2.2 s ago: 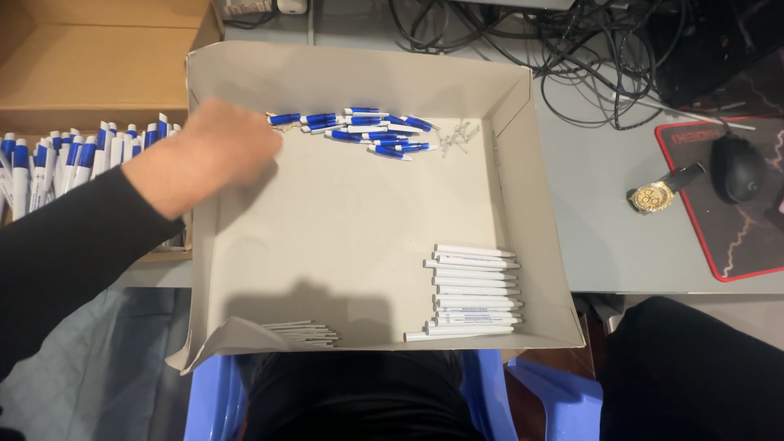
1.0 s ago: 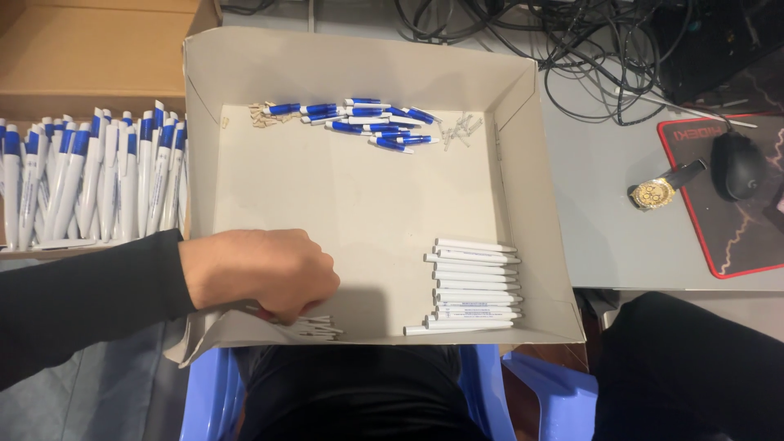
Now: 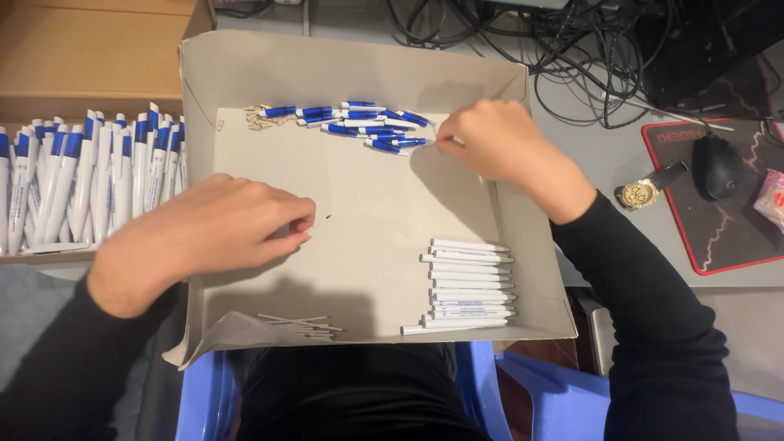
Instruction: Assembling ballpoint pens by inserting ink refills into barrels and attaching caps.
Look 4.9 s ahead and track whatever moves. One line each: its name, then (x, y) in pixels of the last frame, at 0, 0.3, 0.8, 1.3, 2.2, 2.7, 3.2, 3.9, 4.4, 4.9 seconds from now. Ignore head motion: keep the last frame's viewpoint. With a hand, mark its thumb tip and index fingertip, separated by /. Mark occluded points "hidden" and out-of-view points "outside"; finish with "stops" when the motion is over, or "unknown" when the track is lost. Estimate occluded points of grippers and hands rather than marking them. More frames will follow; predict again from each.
thin white ink refill: (306, 228) (323, 227) (326, 227) (334, 224) (343, 232) (344, 228) (342, 232) (346, 230) (341, 228) (335, 227)
small metal spring: hidden hidden hidden (396, 193) (374, 221) (378, 220) (384, 221) (375, 227) (371, 225) (365, 224)
left hand: (296, 228)/(269, 245) (306, 231)/(293, 246) (320, 227)/(310, 238) (327, 224)/(323, 237) (337, 233)/(334, 239) (343, 235)/(345, 232) (337, 233)/(353, 229) (345, 233)/(345, 235) (341, 233)/(344, 237) (331, 226)/(328, 236)
right hand: (445, 134)/(462, 149) (452, 143)/(448, 153) (456, 142)/(446, 141) (411, 191)/(399, 190) (394, 226)/(385, 222) (392, 226)/(374, 219) (392, 226)/(390, 222) (388, 232)/(382, 232) (401, 216)/(401, 222) (450, 238)/(456, 240)

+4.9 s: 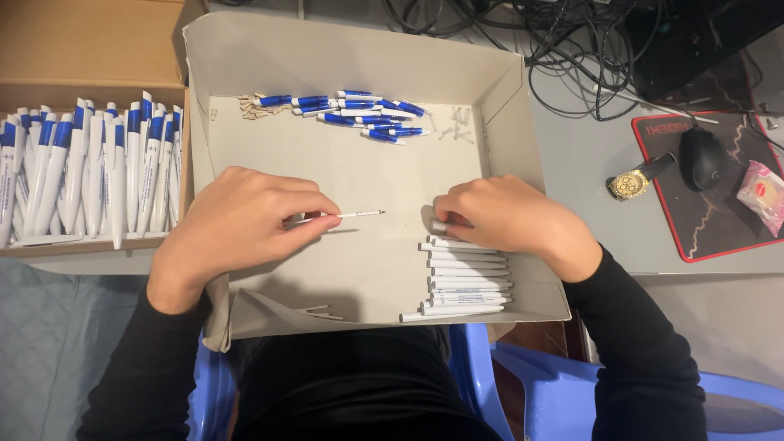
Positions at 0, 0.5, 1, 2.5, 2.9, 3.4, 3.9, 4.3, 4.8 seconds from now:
thin white ink refill: (337, 217) (325, 213) (364, 224) hidden hidden hidden hidden hidden hidden
small metal spring: (366, 213) (354, 212) (385, 224) hidden hidden hidden hidden hidden hidden
white pen barrel: (458, 229) (445, 212) (434, 230) (420, 236) (424, 225) (429, 219) stops
left hand: (333, 215)/(329, 226) (319, 216)/(319, 222) (353, 229)/(323, 234) (227, 105)/(228, 118) (237, 112)/(226, 119) (341, 157)/(329, 168) (359, 181)/(367, 199) stops
right hand: (449, 228)/(455, 231) (437, 215)/(431, 208) (421, 235)/(417, 220) (419, 237)/(413, 231) (422, 228)/(413, 220) (423, 215)/(428, 211) (420, 222)/(419, 211) stops

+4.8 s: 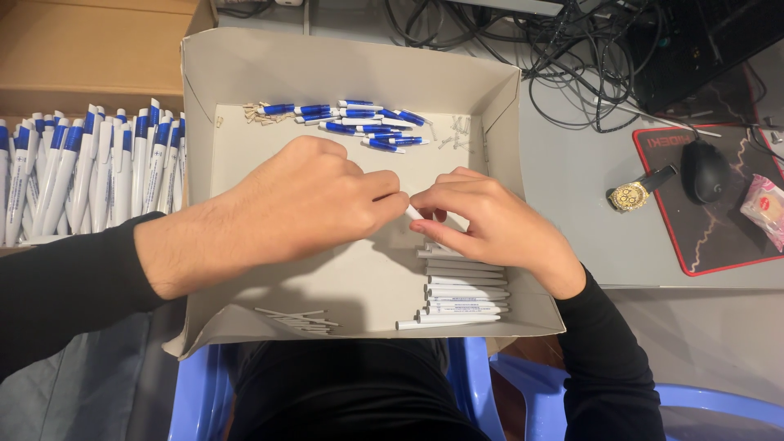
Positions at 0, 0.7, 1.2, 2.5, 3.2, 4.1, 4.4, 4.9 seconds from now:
white pen barrel: (421, 222) (421, 223) (419, 229) (416, 236) (416, 236) (436, 218) (435, 223) (438, 231)
small beige click cam: hidden hidden hidden (409, 230) (409, 230) (395, 216) hidden hidden
blue pen cap with white clip: (339, 127) (339, 127) (339, 127) (339, 127) (338, 143) (364, 213) (375, 225) (379, 233)
left hand: (351, 185)/(364, 205) (348, 186)/(370, 205) (398, 219)/(387, 217) (315, 128)/(313, 122) (319, 145)/(318, 131) (354, 220)/(356, 206) (360, 229)/(365, 215) (379, 239)/(371, 227)
right hand: (415, 226)/(411, 215) (415, 229)/(411, 218) (413, 232)/(406, 222) (415, 240)/(407, 233) (418, 239)/(408, 240) (425, 220)/(412, 212) (420, 227)/(406, 219) (418, 237)/(407, 228)

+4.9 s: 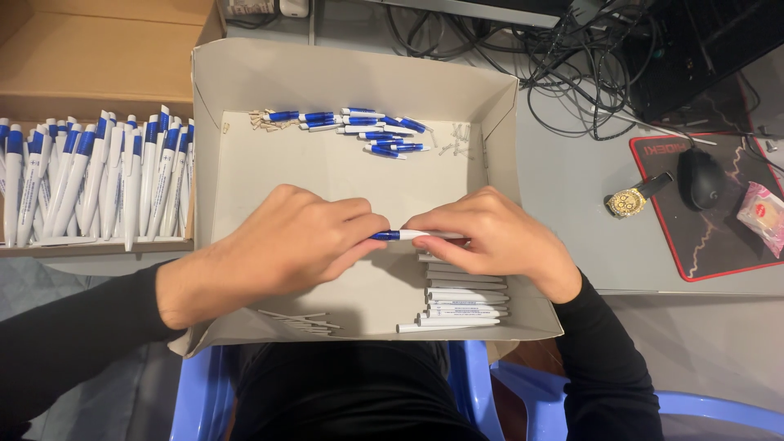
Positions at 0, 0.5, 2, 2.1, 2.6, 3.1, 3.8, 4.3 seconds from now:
white pen barrel: (439, 235) (446, 228) (384, 244) stops
blue pen cap with white clip: (382, 235) (389, 230) (313, 252) (314, 249) (317, 244) (319, 246) (319, 254) hidden
left hand: (381, 244)/(373, 231) (403, 239)/(399, 226) (341, 253)/(339, 255) (344, 264)/(345, 246) (339, 252)/(346, 238) (338, 244)/(337, 247) (345, 262)/(343, 254) (343, 250)/(327, 263)
right hand: (419, 242)/(409, 233) (430, 235)/(413, 208) (441, 245)/(427, 250) (441, 244)/(427, 249) (442, 242)/(432, 257) (444, 246)/(432, 248) (443, 244)/(432, 255) (446, 246)/(430, 240)

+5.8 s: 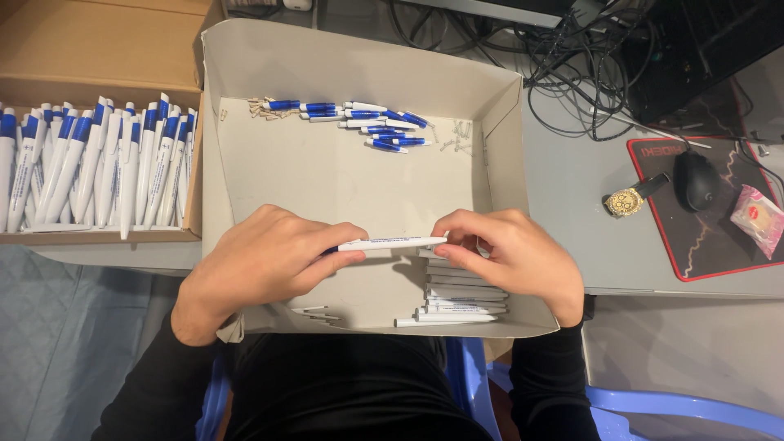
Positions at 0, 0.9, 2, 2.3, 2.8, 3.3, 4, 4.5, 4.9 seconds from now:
right hand: (446, 248)/(434, 241) (443, 250)/(437, 257) (445, 253)/(436, 251) (443, 249)/(436, 256) (440, 245)/(446, 265) (445, 253)/(440, 255) (442, 248)/(446, 264) (443, 244)/(455, 267) (443, 251)/(446, 262)

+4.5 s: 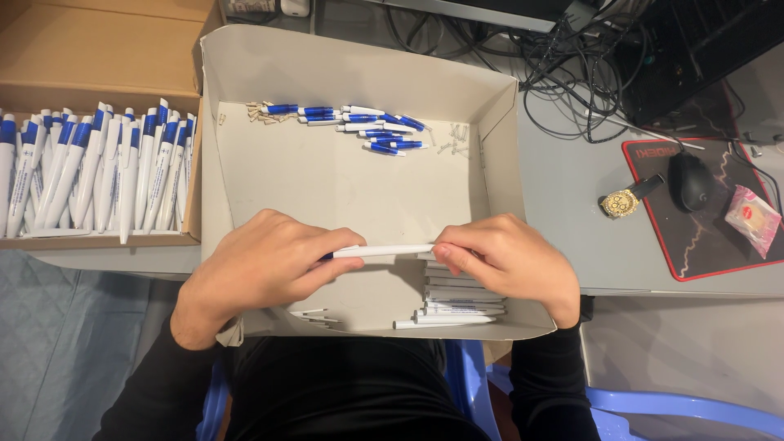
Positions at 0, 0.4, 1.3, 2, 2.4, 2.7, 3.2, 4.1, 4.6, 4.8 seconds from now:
left hand: (354, 262)/(338, 265) (351, 251)/(331, 268) (354, 269)/(337, 265) (353, 254)/(329, 269) (356, 270)/(340, 267) (359, 265)/(346, 266) (359, 261)/(354, 263) (351, 265)/(349, 259) (336, 255)/(337, 256) (336, 254)/(334, 258)
right hand: (440, 246)/(452, 269) (440, 254)/(443, 264) (436, 250)/(438, 267) (439, 257)/(439, 263) (437, 254)/(439, 268) (437, 253)/(439, 268) (438, 256)/(438, 263) (446, 241)/(437, 254) stops

